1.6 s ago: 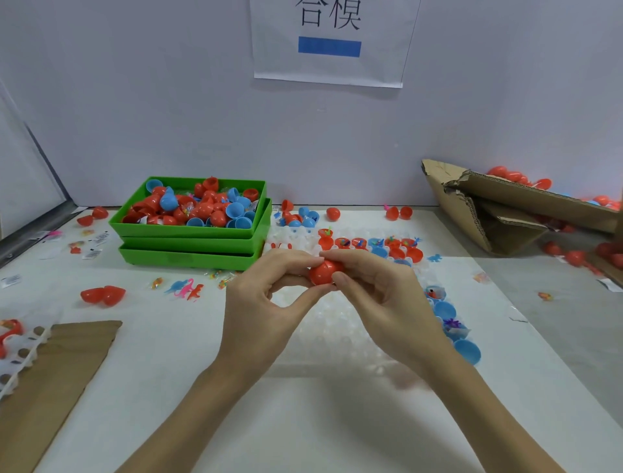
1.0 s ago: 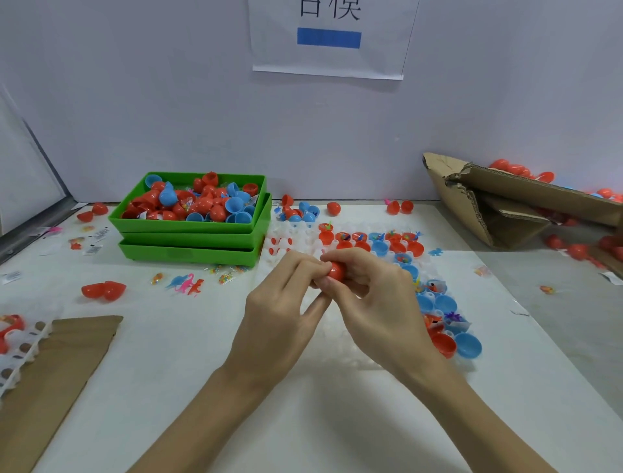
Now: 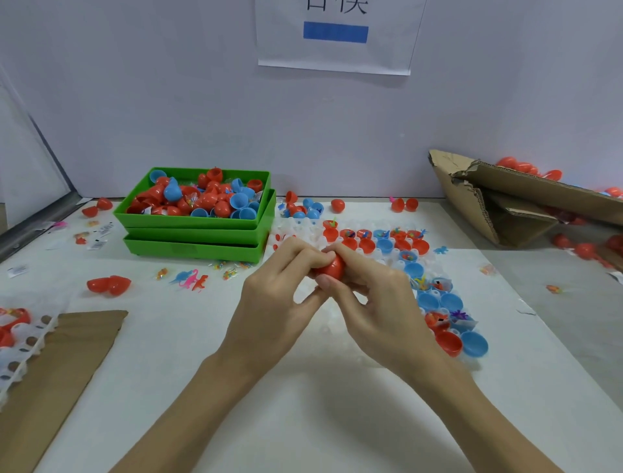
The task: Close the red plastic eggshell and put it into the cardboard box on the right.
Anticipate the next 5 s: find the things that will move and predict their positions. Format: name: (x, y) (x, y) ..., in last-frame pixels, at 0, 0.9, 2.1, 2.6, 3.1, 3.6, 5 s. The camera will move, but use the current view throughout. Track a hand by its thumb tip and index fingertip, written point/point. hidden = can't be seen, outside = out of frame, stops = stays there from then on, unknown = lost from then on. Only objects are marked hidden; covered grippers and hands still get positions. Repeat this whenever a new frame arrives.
red plastic eggshell: (330, 266) (332, 262) (328, 259) (326, 256) (329, 257) (319, 254) hidden
left hand: (330, 280)/(326, 258) (313, 252)/(337, 251) (337, 274)/(325, 235) (334, 268)/(333, 235) (331, 266)/(333, 234) (322, 264)/(327, 227) (380, 337)/(387, 328)
right hand: (321, 275)/(317, 263) (316, 276)/(325, 252) (331, 257)/(298, 249) (334, 256)/(300, 248) (337, 256)/(302, 252) (330, 262)/(305, 246) (434, 216)/(411, 213)

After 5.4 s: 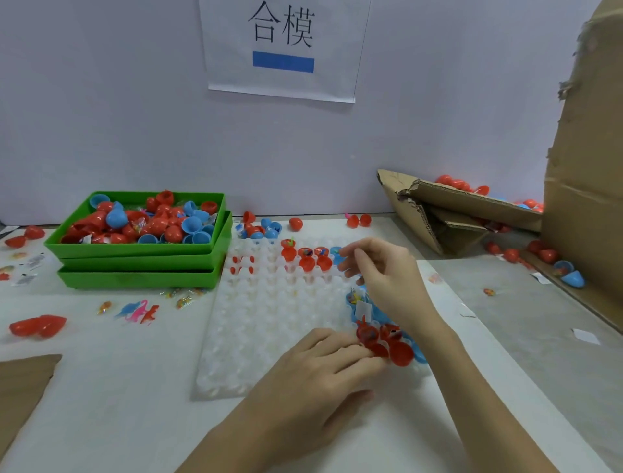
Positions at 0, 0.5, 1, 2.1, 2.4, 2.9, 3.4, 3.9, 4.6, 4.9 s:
red plastic eggshell: (372, 340) (350, 316) (303, 291) (288, 287) (289, 278) (286, 279) (275, 277) (279, 274) (274, 277) (281, 274)
left hand: (371, 389)/(388, 362) (332, 336)/(333, 333) (296, 309)/(294, 305) (281, 289)/(278, 278) (283, 292)/(285, 273) (283, 291)/(282, 268) (272, 282)/(275, 265) (279, 288)/(275, 256) (269, 284)/(272, 262) (277, 289)/(272, 251)
right hand: (360, 252)/(345, 254) (360, 254)/(346, 258) (316, 284)/(308, 268) (286, 298)/(283, 271) (291, 290)/(289, 264) (298, 282)/(290, 266) (285, 283)/(280, 266) (293, 273)/(285, 261) (286, 283)/(281, 268) (291, 274)/(286, 260)

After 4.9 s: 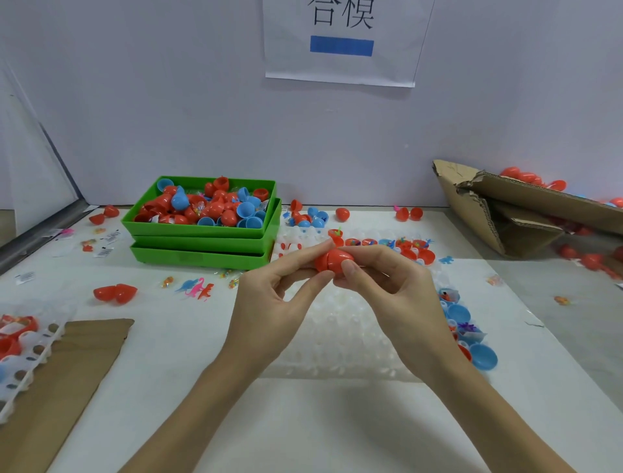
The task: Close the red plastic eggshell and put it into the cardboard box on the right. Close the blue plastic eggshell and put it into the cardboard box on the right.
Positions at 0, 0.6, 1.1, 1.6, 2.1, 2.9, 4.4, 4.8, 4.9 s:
red plastic eggshell: (334, 262) (333, 269) (332, 270) (335, 272) (339, 275) (334, 270) (461, 152) hidden hidden
left hand: (329, 277)/(326, 238) (335, 287)/(322, 250) (335, 286)/(322, 248) (326, 287)/(326, 250) (337, 291)/(336, 252) (340, 280)/(339, 251) (309, 259)/(330, 288) (340, 288)/(347, 306) (363, 313)/(368, 321)
right hand: (345, 263)/(340, 248) (347, 271)/(341, 244) (347, 272)/(338, 246) (319, 288)/(323, 266) (335, 278)/(323, 275) (341, 281)/(310, 262) (453, 148)/(437, 158) (433, 215)/(416, 209) (438, 233)/(418, 227)

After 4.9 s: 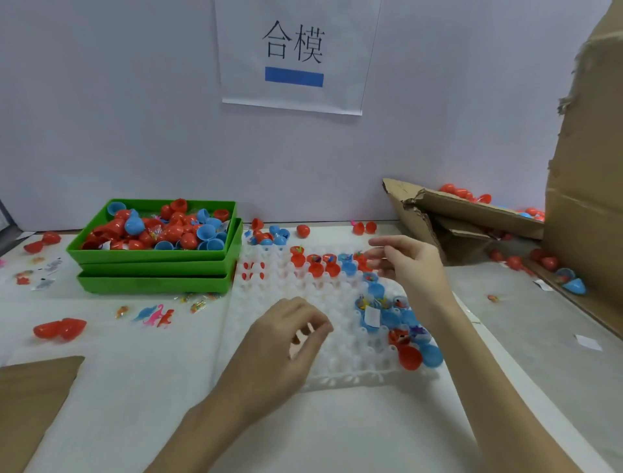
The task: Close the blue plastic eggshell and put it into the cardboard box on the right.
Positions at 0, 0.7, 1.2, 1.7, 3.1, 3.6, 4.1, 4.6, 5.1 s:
blue plastic eggshell: (367, 314) (367, 314) (367, 314) (367, 314) (316, 293) (313, 291) (308, 284) (302, 281) (291, 284)
small white paper slip: (372, 316) (374, 315) (389, 290) (382, 288) hidden hidden hidden hidden hidden
left hand: (326, 327)/(330, 334) (340, 348)/(337, 351) (368, 370)/(369, 356) (385, 370)/(378, 325) (311, 305)/(299, 298) (314, 300)/(307, 269) (306, 290)/(299, 273) (296, 284)/(292, 262) (293, 289)/(283, 274)
right hand: (388, 247)/(371, 243) (363, 316)/(372, 305) (390, 287)/(389, 284) (385, 279)/(382, 276) (332, 298)/(319, 286) (318, 303)/(313, 280) (313, 291)/(304, 272) (306, 294)/(301, 261) (302, 292)/(293, 261)

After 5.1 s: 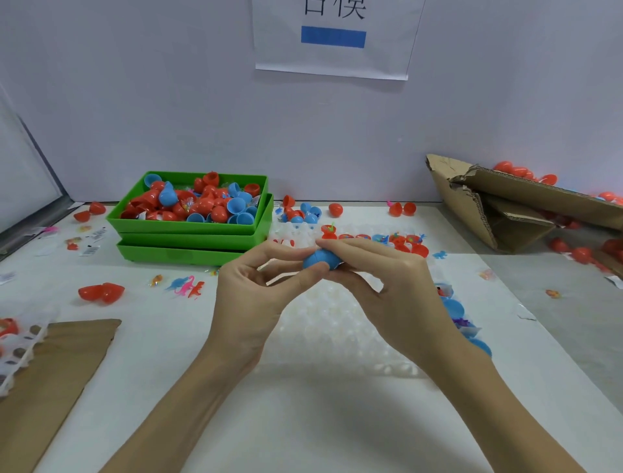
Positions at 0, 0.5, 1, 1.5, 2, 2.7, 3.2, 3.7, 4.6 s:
blue plastic eggshell: (321, 260) (332, 261) (331, 267) (326, 256) (325, 255) (314, 265) (319, 265) (409, 191) hidden
left hand: (323, 265)/(312, 249) (339, 271)/(325, 254) (327, 267)/(325, 255) (309, 248)/(330, 240) (306, 251)/(325, 240) (297, 247)/(327, 260) (310, 251)/(333, 254) (272, 238)/(310, 265) (296, 250)/(323, 291)
right hand: (333, 270)/(324, 236) (320, 278)/(326, 236) (319, 284)/(315, 245) (313, 268)/(326, 221) (317, 264)/(322, 229) (302, 280)/(311, 233) (310, 277)/(313, 253) (408, 186)/(391, 191) (413, 252)/(413, 242)

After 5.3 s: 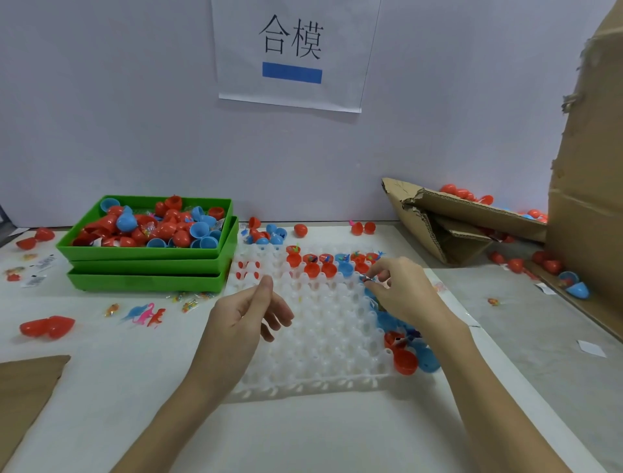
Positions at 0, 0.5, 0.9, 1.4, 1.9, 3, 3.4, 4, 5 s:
blue plastic eggshell: (369, 285) (372, 285) (370, 272) (296, 305) (297, 308) (282, 281) (280, 280) (277, 277) (270, 274)
left hand: (265, 276)/(290, 317) (269, 280)/(293, 321) (277, 287)/(292, 314) (297, 308)/(291, 283) (292, 292)/(289, 287) (281, 289)/(280, 279) (274, 284)/(277, 270) (275, 281)/(270, 263) (275, 282)/(267, 249)
right hand: (364, 279)/(363, 272) (382, 283)/(369, 268) (380, 266)/(373, 254) (306, 288)/(293, 281) (306, 289)/(293, 284) (297, 284)/(291, 262) (298, 285)/(285, 257) (293, 281)/(290, 250) (290, 282)/(288, 251)

